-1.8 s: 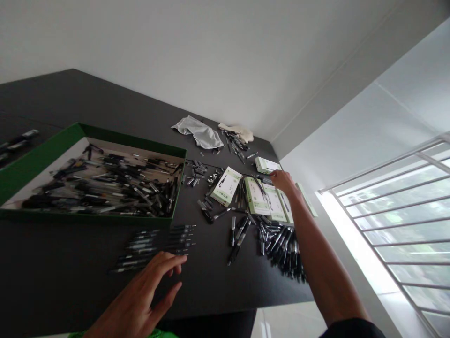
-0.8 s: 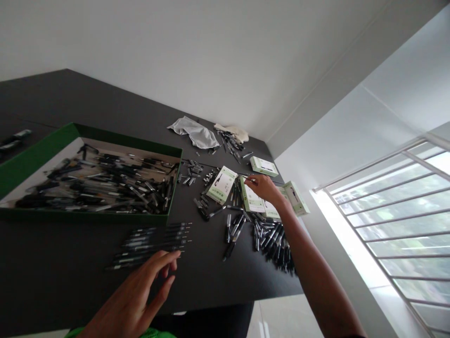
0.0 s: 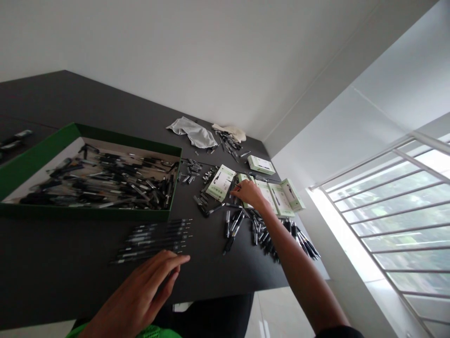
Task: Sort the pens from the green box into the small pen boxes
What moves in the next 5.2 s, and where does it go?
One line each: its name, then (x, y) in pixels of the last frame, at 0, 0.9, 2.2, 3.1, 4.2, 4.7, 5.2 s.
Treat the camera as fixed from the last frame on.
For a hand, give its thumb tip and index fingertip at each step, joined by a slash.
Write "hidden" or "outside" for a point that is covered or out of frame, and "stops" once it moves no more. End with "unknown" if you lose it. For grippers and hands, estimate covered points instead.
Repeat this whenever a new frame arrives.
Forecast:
thin pen refill: hidden hidden hidden (222, 189) (241, 170) (174, 221) (212, 236)
thin pen refill: hidden hidden (263, 166) (226, 192) (250, 171) (201, 243) (246, 229)
empty black-grip pen barrels: hidden hidden hidden (111, 255) (140, 244) (173, 235) (180, 244)
left hand: (175, 277)/(187, 259) (174, 292)/(187, 282) (177, 286)/(189, 279) (125, 254)/(135, 260) (144, 243)/(155, 254) (187, 227)/(192, 236) (193, 242)/(196, 257)
right hand: (232, 191)/(236, 192) (258, 184)/(257, 184) (260, 167)/(260, 167) (214, 188)/(210, 187) (233, 172)/(241, 173) (197, 246)/(198, 245) (222, 212)/(210, 227)

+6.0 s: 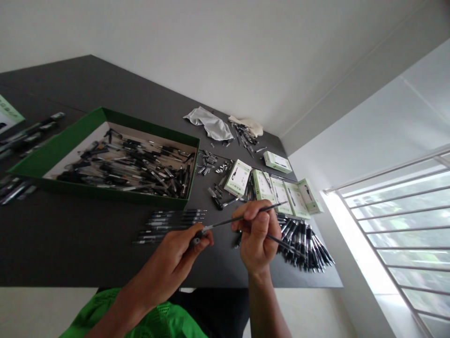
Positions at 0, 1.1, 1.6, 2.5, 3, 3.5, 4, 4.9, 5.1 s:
thin pen refill: (280, 242) (274, 250) (268, 228) (217, 216) hidden hidden hidden hidden hidden
empty black-grip pen barrels: (198, 238) (199, 243) (201, 232) (191, 238) (177, 260) (174, 249) (174, 249) hidden hidden
left hand: (209, 237)/(212, 247) (208, 242)/(214, 248) (209, 230)/(213, 237) (200, 237)/(202, 240) (184, 261)/(195, 247) (178, 252)/(178, 229) (160, 248)/(171, 239) (174, 252)/(187, 238) (174, 252)/(185, 233)
right hand: (259, 212)/(244, 220) (244, 216)/(230, 224) (274, 217)/(238, 214) (245, 251)/(262, 185) (256, 226)/(261, 198) (247, 237)/(246, 229) (197, 217)/(195, 209) (187, 221)/(187, 222) (198, 215)/(197, 215)

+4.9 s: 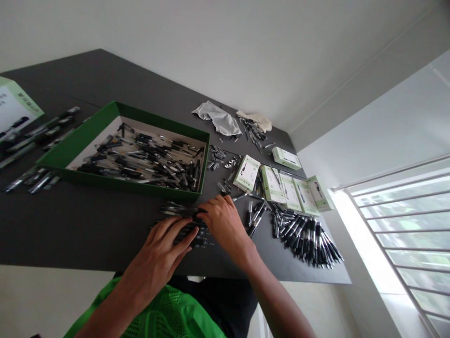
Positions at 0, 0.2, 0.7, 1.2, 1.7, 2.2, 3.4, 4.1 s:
bunch of black gel pens: (184, 212) (186, 210) (216, 230) (198, 237) (202, 231) (196, 232) (198, 237) (199, 240)
silver pen tip: hidden hidden hidden hidden hidden (225, 214) (218, 224) (220, 227)
left hand: (187, 243)/(199, 230) (187, 243)/(197, 225) (214, 233)/(222, 221) (196, 245)/(204, 245) (198, 239)/(209, 238) (200, 235)/(206, 238) (203, 240)/(205, 251) (204, 242)/(200, 259)
right hand: (198, 214)/(198, 215) (209, 208)/(208, 208) (230, 235)/(222, 220) (254, 185)/(251, 192) (232, 169)/(230, 168) (226, 215)/(223, 213) (216, 232)/(220, 230) (214, 239)/(224, 236)

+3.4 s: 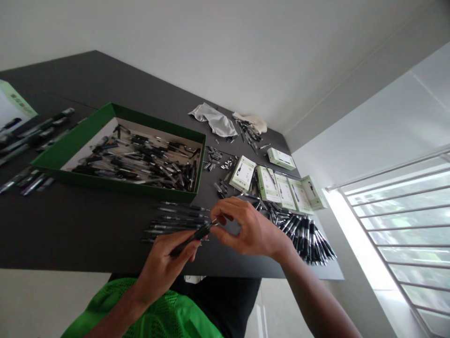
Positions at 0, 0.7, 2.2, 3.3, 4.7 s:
silver pen tip: hidden hidden (229, 164) (222, 222) (213, 230)
left hand: (199, 239)/(201, 250) (200, 241)/(196, 258) (197, 238)/(205, 238) (201, 241)/(208, 236) (201, 243)/(210, 235)
right hand: (212, 230)/(215, 228) (210, 237)/(219, 234) (233, 162)/(230, 164) (222, 224)/(225, 220) (208, 232)/(214, 226)

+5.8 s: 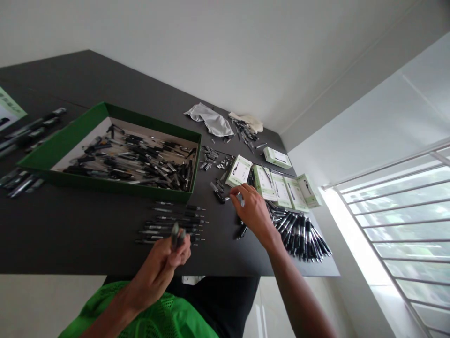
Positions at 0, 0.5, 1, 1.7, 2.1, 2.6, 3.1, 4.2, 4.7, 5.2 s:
bunch of black gel pens: (176, 238) (179, 240) (191, 231) (193, 237) (189, 236) (194, 228) (202, 230) (200, 235) (133, 188) (43, 124)
clear pen cap: hidden (220, 188) (208, 219) (206, 231) (198, 235) (205, 228) (211, 229) (209, 232) hidden hidden
clear pen cap: hidden hidden hidden hidden hidden (220, 188) (230, 209) (210, 222) hidden hidden
left hand: (183, 249)/(178, 263) (197, 241)/(188, 247) (189, 239)/(181, 262) (197, 241)/(203, 252) (194, 242)/(191, 260) (186, 233)/(196, 226) (192, 235)/(201, 227) (178, 246)/(189, 235) unknown
right hand: (232, 194)/(230, 194) (223, 191)/(221, 189) (216, 218)/(207, 214) (207, 237)/(203, 228) (202, 231)/(199, 229) (222, 185)/(219, 182) (229, 212)/(220, 210) (215, 229)/(204, 201) (234, 232)/(221, 226) (232, 208)/(225, 207)

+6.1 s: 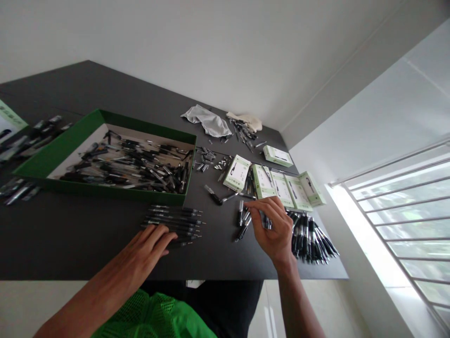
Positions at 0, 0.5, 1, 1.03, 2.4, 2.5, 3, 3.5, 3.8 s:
bunch of black gel pens: (174, 238) (177, 245) (177, 248) (177, 248) (180, 224) (181, 224) (185, 226) (189, 231) (194, 233)
silver pen tip: hidden hidden hidden hidden (212, 204) (207, 210) (196, 222) (201, 228) (209, 230)
right hand: (252, 208)/(243, 208) (260, 217)/(252, 216) (258, 209)/(248, 208) (255, 205)/(246, 204) (212, 205)/(213, 203) (208, 210)/(208, 210) (197, 223)/(197, 221) (197, 232)/(205, 233) (198, 236)/(210, 237)

